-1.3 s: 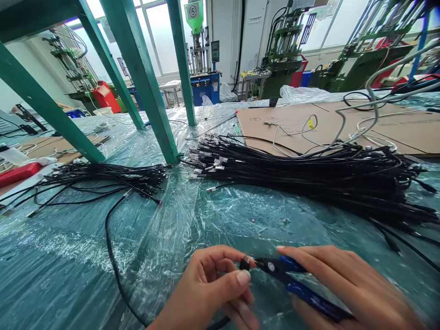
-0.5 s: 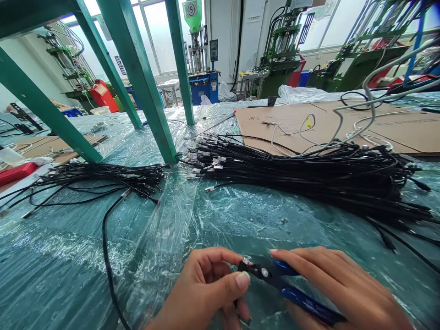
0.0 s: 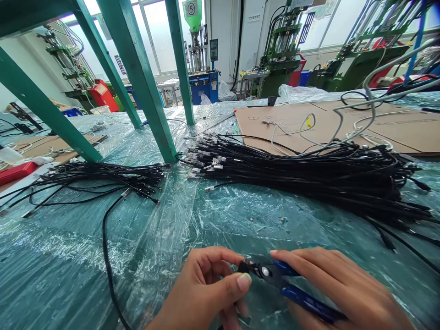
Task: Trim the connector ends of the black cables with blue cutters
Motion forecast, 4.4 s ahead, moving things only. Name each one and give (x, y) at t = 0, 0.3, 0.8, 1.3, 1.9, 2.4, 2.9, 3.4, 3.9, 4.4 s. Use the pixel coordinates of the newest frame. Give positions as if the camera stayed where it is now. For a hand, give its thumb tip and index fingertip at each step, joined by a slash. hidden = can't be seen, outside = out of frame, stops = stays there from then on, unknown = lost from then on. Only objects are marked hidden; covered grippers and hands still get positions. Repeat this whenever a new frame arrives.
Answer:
blue-handled cutters: (285, 284) (285, 285) (285, 285) (285, 285) (285, 284) (295, 267) (305, 252) (313, 239) (309, 252) (307, 256)
black cable with connectors: (113, 295) (112, 296) (110, 296) (109, 296) (109, 295) (108, 295) (110, 294) (142, 262) (136, 243) (136, 242)
left hand: (257, 269)/(243, 267) (258, 269)/(244, 267) (259, 275)/(244, 269) (259, 269)/(242, 264) (253, 270)/(236, 262) (256, 272)/(238, 264) (252, 263)/(246, 264) (271, 217)/(272, 219) (276, 232)/(271, 237) (278, 240)/(267, 239)

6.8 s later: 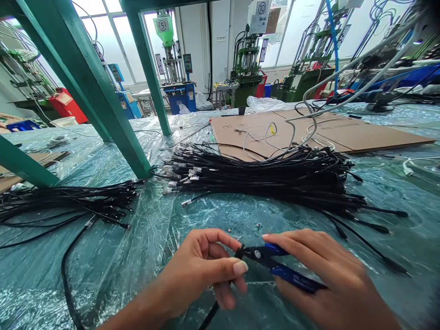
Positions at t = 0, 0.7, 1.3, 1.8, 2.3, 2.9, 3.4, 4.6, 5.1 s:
left hand: (253, 262)/(239, 252) (255, 263)/(241, 255) (253, 263)/(241, 254) (253, 265)/(241, 253) (255, 266)/(241, 256) (254, 270)/(240, 254) (254, 271)/(240, 254) (257, 275)/(239, 253) (259, 274)/(239, 253)

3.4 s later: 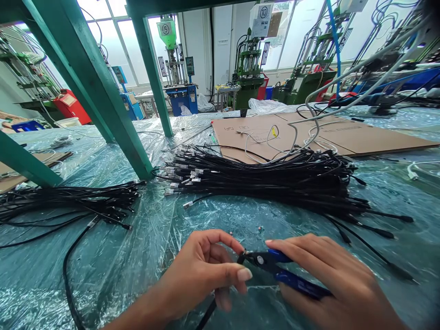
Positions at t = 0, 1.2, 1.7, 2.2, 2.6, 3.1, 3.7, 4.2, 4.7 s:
left hand: (256, 275)/(242, 257) (260, 279)/(241, 256) (261, 278)/(241, 256) (260, 278)/(241, 257) (260, 281)/(241, 257) (256, 274)/(241, 257) (254, 259)/(245, 257) (254, 266)/(243, 256) (256, 265)/(242, 257)

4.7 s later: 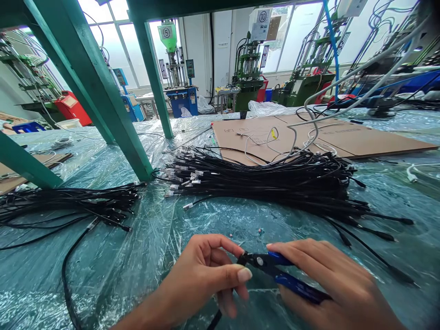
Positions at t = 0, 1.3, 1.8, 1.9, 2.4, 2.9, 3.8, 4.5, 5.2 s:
left hand: (256, 268)/(243, 259) (255, 263)/(243, 259) (254, 261)/(245, 259) (253, 261)/(244, 258) (254, 263)/(244, 259) (253, 259)/(248, 260) (250, 249)/(262, 252) (252, 250)/(261, 252) (253, 255)/(259, 254)

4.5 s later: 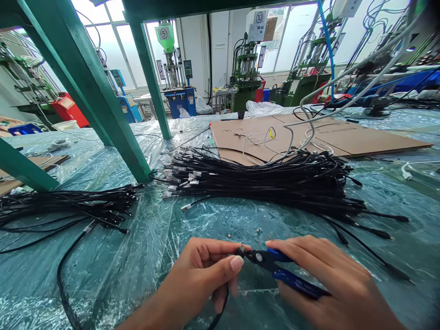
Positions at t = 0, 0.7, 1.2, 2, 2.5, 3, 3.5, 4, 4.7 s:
blue-handled cutters: (278, 270) (278, 271) (280, 271) (287, 271) (283, 268) (280, 270) stops
left hand: (249, 251)/(259, 253) (250, 255)/(257, 254) (252, 256)/(254, 258) (255, 266)/(251, 255) (248, 249)/(264, 266) (250, 250)/(265, 264) (250, 254)/(268, 260) (250, 256)/(264, 251) (251, 258)/(268, 254)

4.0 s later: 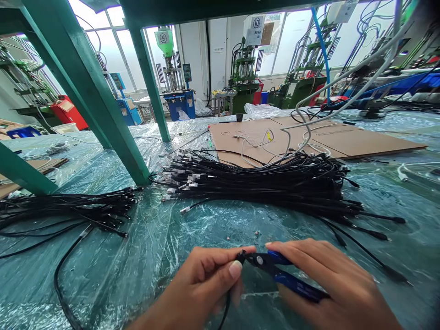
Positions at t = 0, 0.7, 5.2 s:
left hand: (248, 259)/(262, 254) (248, 261)/(266, 257) (299, 200)/(295, 194)

